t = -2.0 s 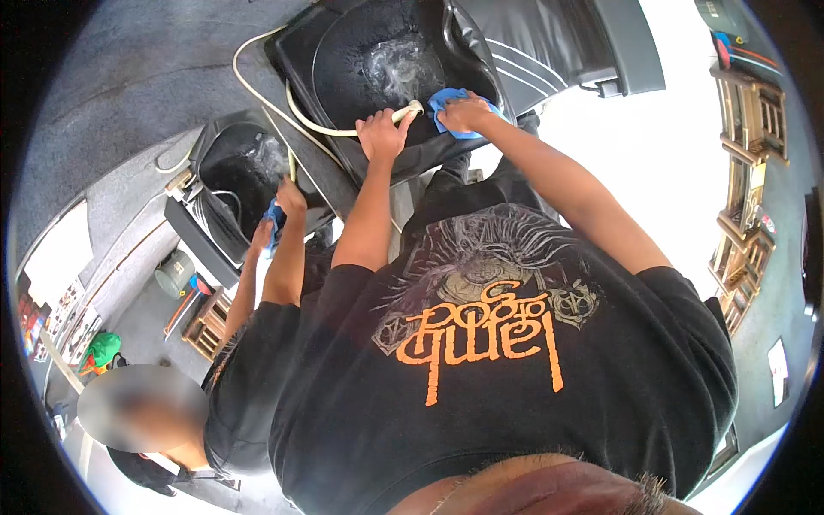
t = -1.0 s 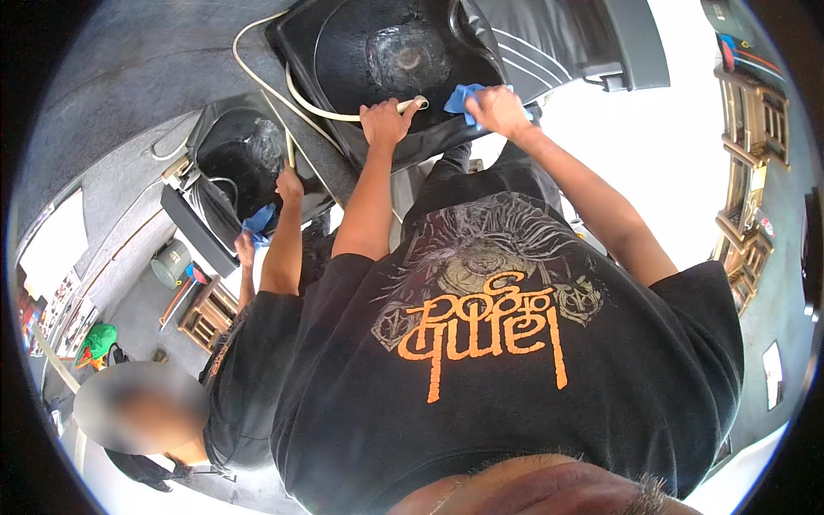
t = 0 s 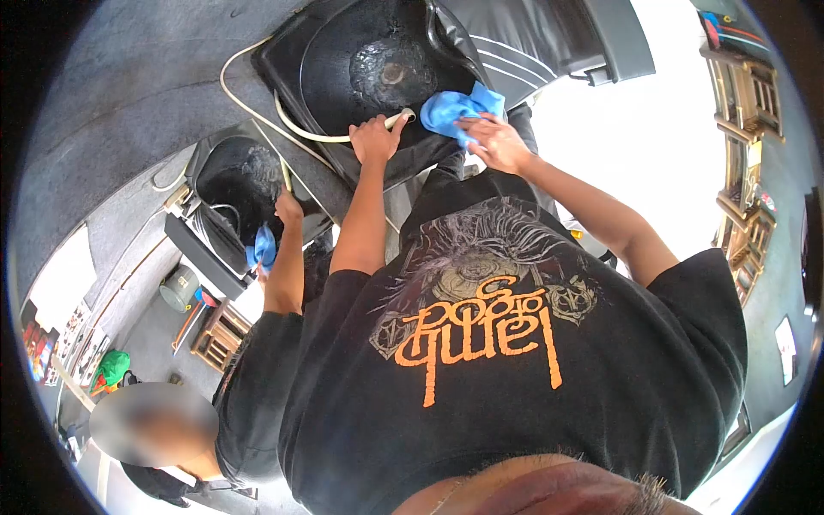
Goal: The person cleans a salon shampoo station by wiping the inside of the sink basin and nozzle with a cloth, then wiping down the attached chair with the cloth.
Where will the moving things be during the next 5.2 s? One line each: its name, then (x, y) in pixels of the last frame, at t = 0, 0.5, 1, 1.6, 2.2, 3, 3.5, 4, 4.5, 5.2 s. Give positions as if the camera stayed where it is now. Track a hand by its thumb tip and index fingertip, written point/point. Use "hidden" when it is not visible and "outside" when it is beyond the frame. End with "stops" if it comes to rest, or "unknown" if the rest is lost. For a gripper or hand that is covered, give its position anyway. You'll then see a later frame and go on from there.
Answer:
blue cleaning cloth: (460, 112) (496, 59) (455, 56) (450, 49) (457, 62) (451, 52) (453, 52) (448, 38) (441, 41) (461, 65)
right hand: (467, 143)/(462, 135) (500, 101)/(504, 87) (435, 50)/(442, 41) (445, 31)/(453, 30) (456, 37)/(466, 41) (435, 49)/(441, 40) (444, 64)/(449, 57) (438, 62)/(435, 46) (429, 47)/(433, 29) (462, 39)/(462, 27)

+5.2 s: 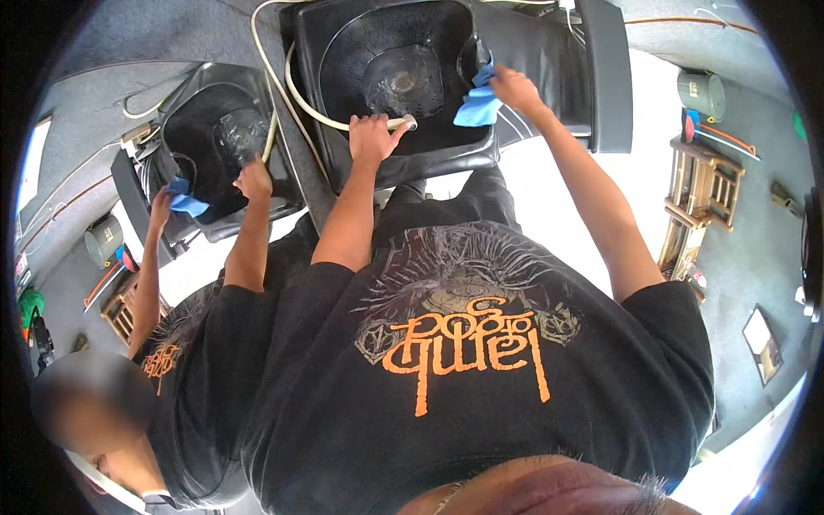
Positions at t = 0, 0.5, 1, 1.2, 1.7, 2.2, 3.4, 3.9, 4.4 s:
blue cleaning cloth: (480, 98) (477, 53) (492, 32) (467, 14) (449, 6) (505, 21) (330, 20) (309, 77) (300, 43)
right hand: (493, 76)/(494, 65) (469, 80)/(463, 69) (509, 14)/(506, 10) outside (394, 3)/outside outside (335, 23)/(329, 17) (315, 81)/(301, 77) (307, 50)/(295, 42)

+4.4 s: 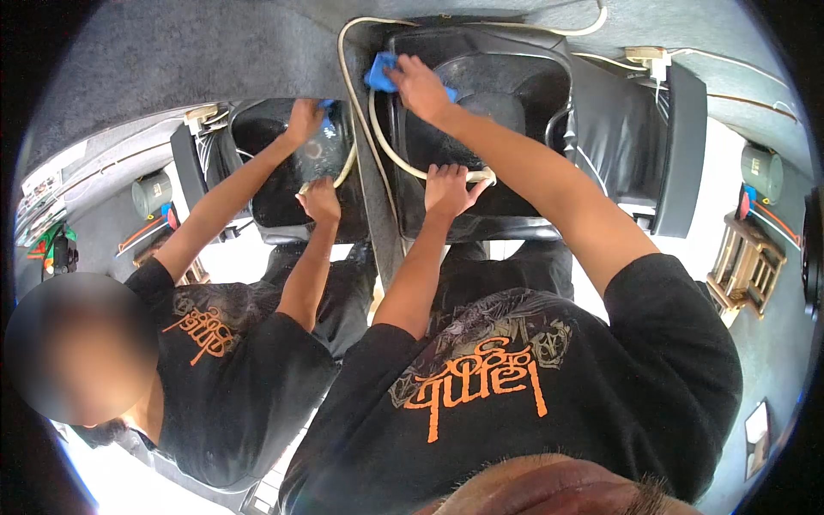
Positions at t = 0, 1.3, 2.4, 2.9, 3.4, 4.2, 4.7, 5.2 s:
blue cleaning cloth: (391, 75) (566, 68) (566, 170) (572, 167) (574, 169) stops
left hand: (487, 182)/(461, 177) (484, 180)/(459, 177) (481, 183)/(454, 175) (502, 162)/(495, 138) (505, 153)/(488, 130) (498, 155)/(490, 139) stops
right hand: (399, 84)/(387, 72) (565, 66)/(569, 51) (568, 168)/(581, 164) (570, 173)/(585, 167) (570, 174)/(586, 167) (572, 176)/(588, 169) (570, 163)/(588, 167) (572, 166)/(589, 168)

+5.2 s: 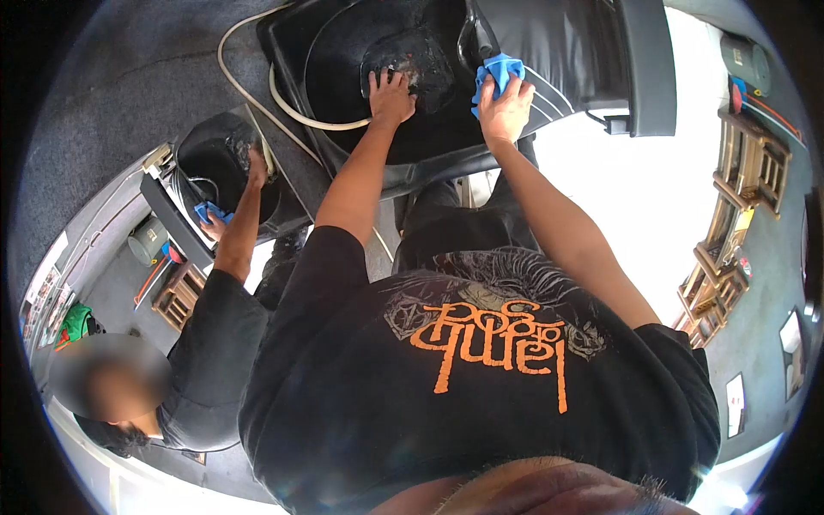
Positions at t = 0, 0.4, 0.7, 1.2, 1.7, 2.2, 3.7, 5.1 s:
cream spray nozzle with hose: (399, 107) (399, 107) (399, 107) (399, 107) (399, 107) (407, 101) (409, 82) (410, 78)
left hand: (415, 96)/(406, 75) (419, 91)/(410, 73) (416, 92)/(408, 74) (414, 89)/(407, 79) (406, 84)/(395, 80) (422, 106)/(398, 98) (417, 76)/(405, 86) (414, 72)/(405, 85)

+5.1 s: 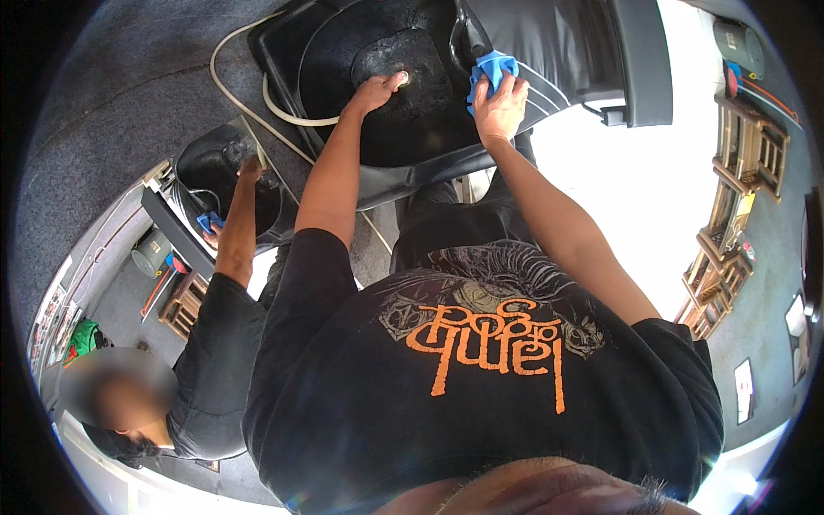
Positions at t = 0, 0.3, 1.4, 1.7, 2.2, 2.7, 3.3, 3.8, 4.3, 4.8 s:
blue cleaning cloth: (493, 75) (494, 75) (494, 75) (495, 75) (492, 74) (489, 73) (469, 123) (399, 184) (350, 176) (365, 179)
cream spray nozzle with hose: (398, 81) (398, 80) (396, 80) (396, 79) (405, 116) (395, 124) (390, 101) stops
left hand: (401, 74)/(394, 88) (403, 73)/(395, 89) (401, 74)/(392, 88) (402, 74)/(393, 88) (424, 116)/(405, 110) (420, 112)/(422, 109) (411, 132)/(408, 138) (389, 170)/(375, 166) (363, 168)/(338, 155) (381, 174)/(366, 161)
right hand: (483, 79)/(502, 73) (485, 79)/(504, 74) (484, 79)/(504, 74) (484, 79)/(505, 74) (482, 78)/(501, 73) (478, 78)/(499, 74) (481, 142)/(470, 123) (388, 156)/(388, 170) (457, 117)/(459, 99) (457, 120)/(462, 110)

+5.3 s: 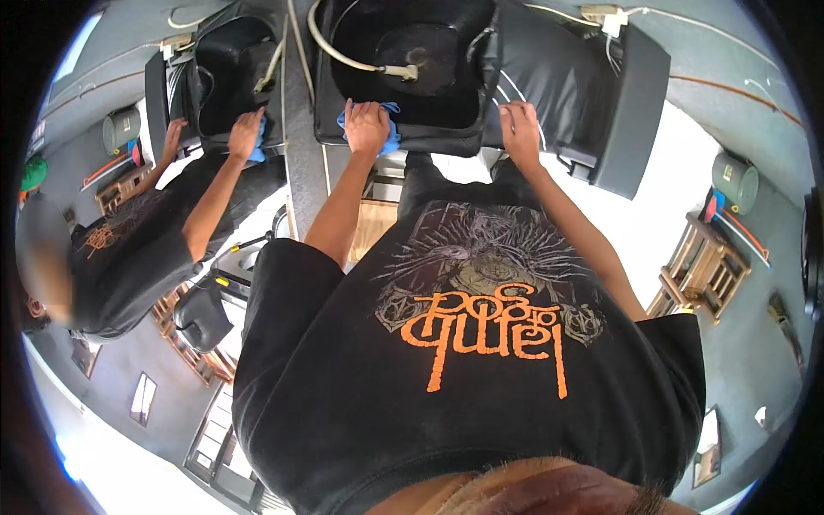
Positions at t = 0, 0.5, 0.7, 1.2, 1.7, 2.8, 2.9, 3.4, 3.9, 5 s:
blue cleaning cloth: (373, 126) (479, 122) (481, 68) (489, 74) (489, 71) (532, 127) (533, 100) (520, 79) (515, 27) (541, 29)
left hand: (381, 109)/(378, 110) (462, 96)/(457, 104) (475, 48)/(458, 52) (501, 72)/(479, 65) (507, 69)/(481, 55) (536, 141)/(539, 127) (532, 117)/(542, 103) (526, 97)/(523, 71) (530, 28)/(516, 7) (544, 36)/(540, 22)
right hand: (504, 111)/(503, 108) (597, 165)/(595, 163) (612, 174)/(608, 172) (596, 188)/(594, 188) (603, 198)/(598, 195) (584, 196)/(579, 195) (577, 209)/(574, 210) (568, 248)/(563, 248) (566, 242)/(559, 242) (565, 238)/(558, 237)

